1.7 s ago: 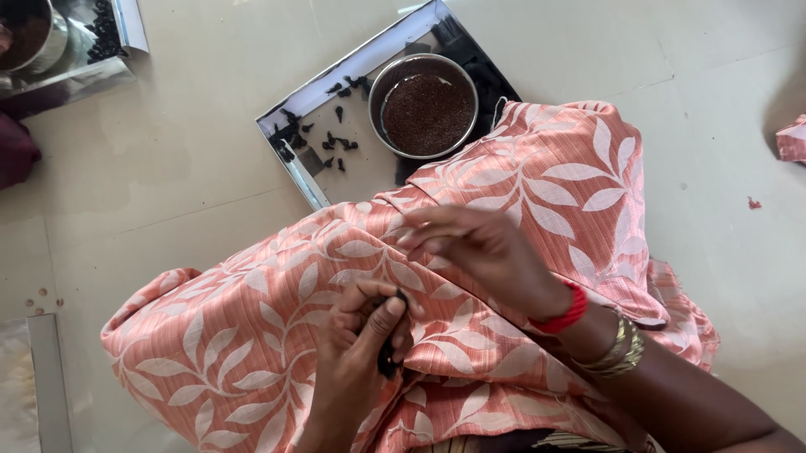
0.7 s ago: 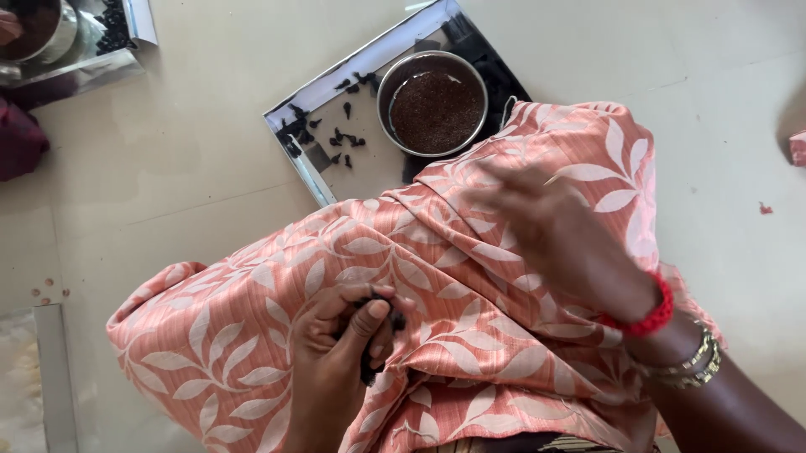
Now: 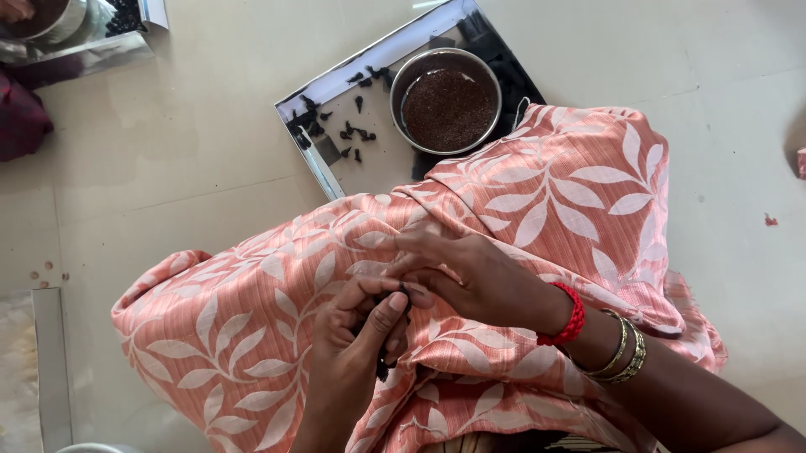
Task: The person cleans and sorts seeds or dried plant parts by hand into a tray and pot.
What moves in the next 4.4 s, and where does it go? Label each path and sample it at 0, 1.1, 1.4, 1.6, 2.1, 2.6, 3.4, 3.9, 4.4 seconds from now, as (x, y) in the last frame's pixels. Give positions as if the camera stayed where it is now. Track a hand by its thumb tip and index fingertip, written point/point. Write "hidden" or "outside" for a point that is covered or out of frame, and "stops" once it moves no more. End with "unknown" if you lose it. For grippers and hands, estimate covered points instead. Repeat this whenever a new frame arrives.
left hand: (394, 299)/(401, 293) (399, 302)/(409, 291) (392, 305)/(384, 299) (397, 305)/(404, 303) (397, 302)/(399, 303) (367, 300)/(378, 294) (385, 303)/(406, 298) (376, 300)/(412, 287) (391, 303)/(398, 296)
right hand: (410, 280)/(382, 233) (490, 248)/(443, 217) (457, 343)/(437, 341) (454, 250)/(437, 202) (408, 309)/(369, 265) (478, 253)/(482, 242) (546, 200)/(522, 204) (433, 301)/(404, 285) (440, 273)/(410, 230)

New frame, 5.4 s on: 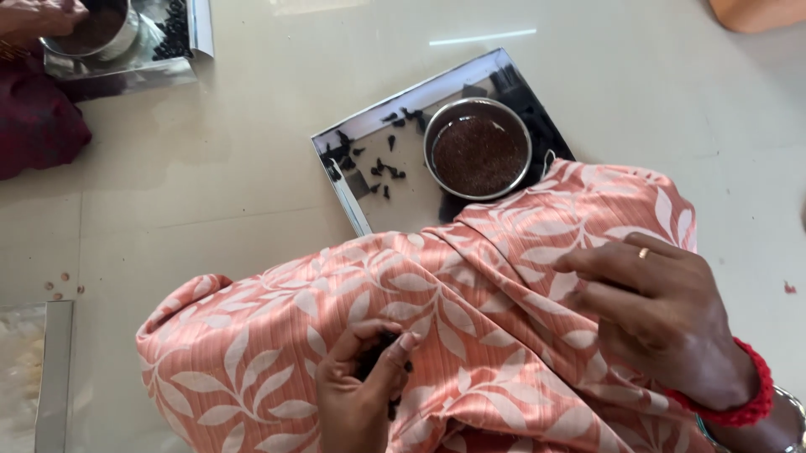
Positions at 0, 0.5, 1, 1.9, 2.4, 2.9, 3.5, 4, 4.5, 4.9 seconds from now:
string of black knotted bundles: (383, 365) (409, 354) (396, 354) (395, 353) (399, 353) (396, 362) (394, 358) (407, 356) (415, 361) (412, 355)
small black cone-shaped bundle: (374, 189) (374, 189) (370, 181) (433, 336) (432, 334) (436, 344) (435, 338) (455, 338) (457, 354) (444, 337)
left hand: (408, 342)/(400, 334) (434, 347)/(436, 346) (403, 323)/(408, 321) (430, 344)/(435, 330) (432, 337)/(438, 328) (426, 348)/(426, 341) (429, 344)/(429, 336) (438, 348)/(443, 338) (452, 356)/(448, 358) (441, 344)/(432, 344)
right hand: (603, 300)/(583, 295) (390, 182)/(383, 185) (372, 184)/(373, 179) (440, 343)/(435, 330) (453, 344)/(452, 313) (452, 351)/(427, 312) (470, 324)/(471, 335) (445, 374)/(440, 366) (478, 312)/(463, 295) (484, 323)/(475, 312)

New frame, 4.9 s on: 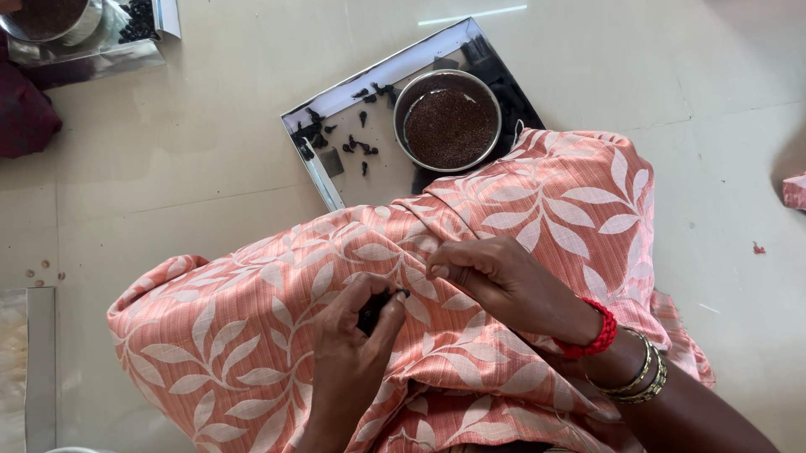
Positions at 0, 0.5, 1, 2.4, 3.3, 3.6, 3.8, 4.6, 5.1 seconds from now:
string of black knotted bundles: (373, 312) (364, 304) (363, 314) (381, 312) (367, 336) (370, 348) (378, 353) (374, 338) (383, 351)
small black cone-shaped bundle: (403, 293) (394, 285) (387, 285) (405, 290) (387, 319) (394, 333) (396, 336) (398, 317) (388, 305)
left hand: (400, 300)/(392, 301) (390, 289)/(388, 293) (380, 289)/(381, 291) (400, 297)/(399, 289) (371, 317)/(380, 310) (380, 329)/(391, 326) (381, 335)/(391, 319) (389, 324)/(390, 320) (371, 308)/(389, 292)
right hand: (437, 276)/(430, 267) (430, 281)/(431, 285) (435, 294)/(425, 302) (447, 316)/(437, 329) (483, 262)/(459, 259) (530, 249)/(493, 237) (431, 329)/(390, 285) (451, 301)/(415, 296) (403, 335)/(364, 317)

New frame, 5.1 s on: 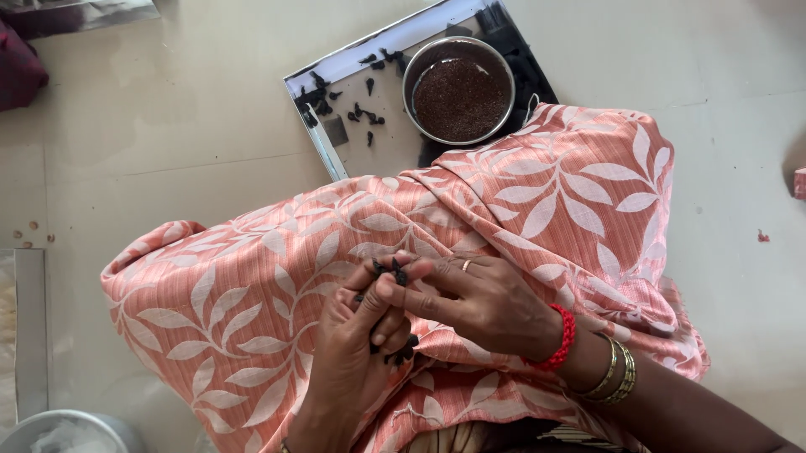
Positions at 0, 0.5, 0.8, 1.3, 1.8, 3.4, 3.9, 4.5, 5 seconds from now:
string of black knotted bundles: (393, 321) (383, 313) (383, 311) (385, 310) (389, 322) (200, 441) (319, 395) (208, 391) (145, 336)
small black cone-shaped bundle: (399, 274) (402, 291) (413, 288) (415, 294) (408, 285) hidden hidden hidden hidden
left hand: (382, 277)/(400, 262) (388, 291)/(394, 283) (398, 287)/(411, 281) (402, 292)/(410, 287) (391, 288)/(407, 276) outside/(236, 447) outside/(389, 450) (275, 364)/(274, 347) (118, 266)/(119, 253)
right hand: (415, 305)/(377, 284) (582, 219)/(547, 218) (464, 272)/(431, 223) (448, 246)/(429, 215) (428, 316)/(392, 299) unknown

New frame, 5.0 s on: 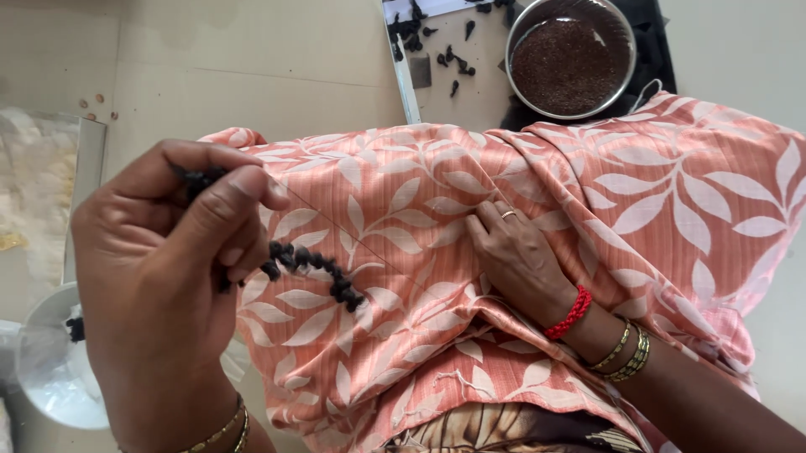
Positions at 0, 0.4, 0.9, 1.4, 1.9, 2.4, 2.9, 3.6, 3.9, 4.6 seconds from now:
string of black knotted bundles: (258, 255) (216, 251) (354, 259) (379, 269) (386, 269) (386, 243) (419, 261) (412, 246) (406, 238) (428, 246)
small black cone-shaped bundle: (455, 88) (455, 88) (455, 88) (455, 88) (455, 88) (455, 88) (455, 88) (455, 88) (447, 91) (506, 202)
left hand: (248, 173)/(249, 159) (182, 171)/(186, 164) (410, 262)/(412, 249) (430, 276)/(429, 264) (433, 272)/(434, 267) (436, 249)/(444, 233) (485, 255)/(482, 256) (472, 225)/(473, 225) (466, 215)/(473, 213) (483, 227)/(491, 213)
right hand: (484, 242)/(478, 229) (505, 205)/(501, 193) (460, 230)/(439, 203) (488, 254)/(487, 249) (527, 178)/(535, 170) (481, 272)/(441, 188) outside/(801, 174) (468, 95)/(456, 99) (453, 98)/(453, 99) (507, 224)/(503, 215)

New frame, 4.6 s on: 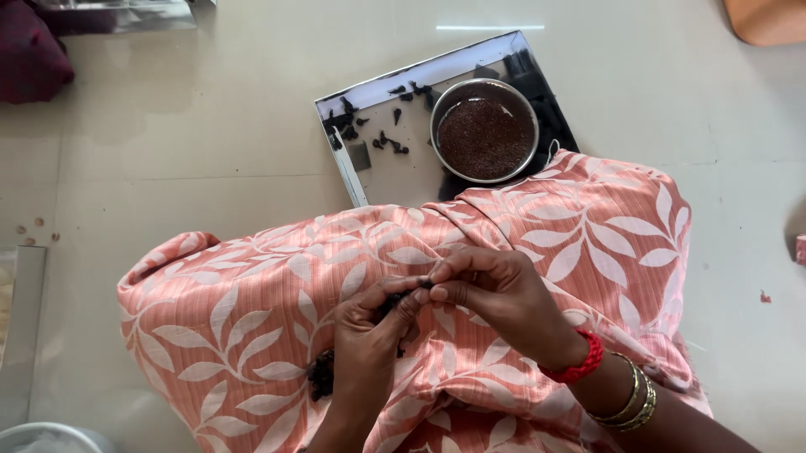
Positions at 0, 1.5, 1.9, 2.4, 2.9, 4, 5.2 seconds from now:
string of black knotted bundles: (371, 325) (384, 337) (384, 340) (379, 331) (369, 343) (375, 341) (383, 343)
small black cone-shaped bundle: (427, 284) (441, 335) (432, 318) (429, 316) (431, 320) (453, 316) (428, 320)
left hand: (419, 298)/(425, 283) (424, 335)/(423, 332) (411, 314)/(411, 312) (408, 319)/(418, 313) (404, 340)/(414, 337) (426, 317)/(435, 306) (400, 316)/(401, 311)
right hand: (439, 293)/(435, 285) (449, 287)/(447, 279) (431, 327)/(428, 307) (427, 317)/(413, 306) (427, 307)/(408, 307) (453, 317)/(446, 307) (421, 330)/(413, 329)

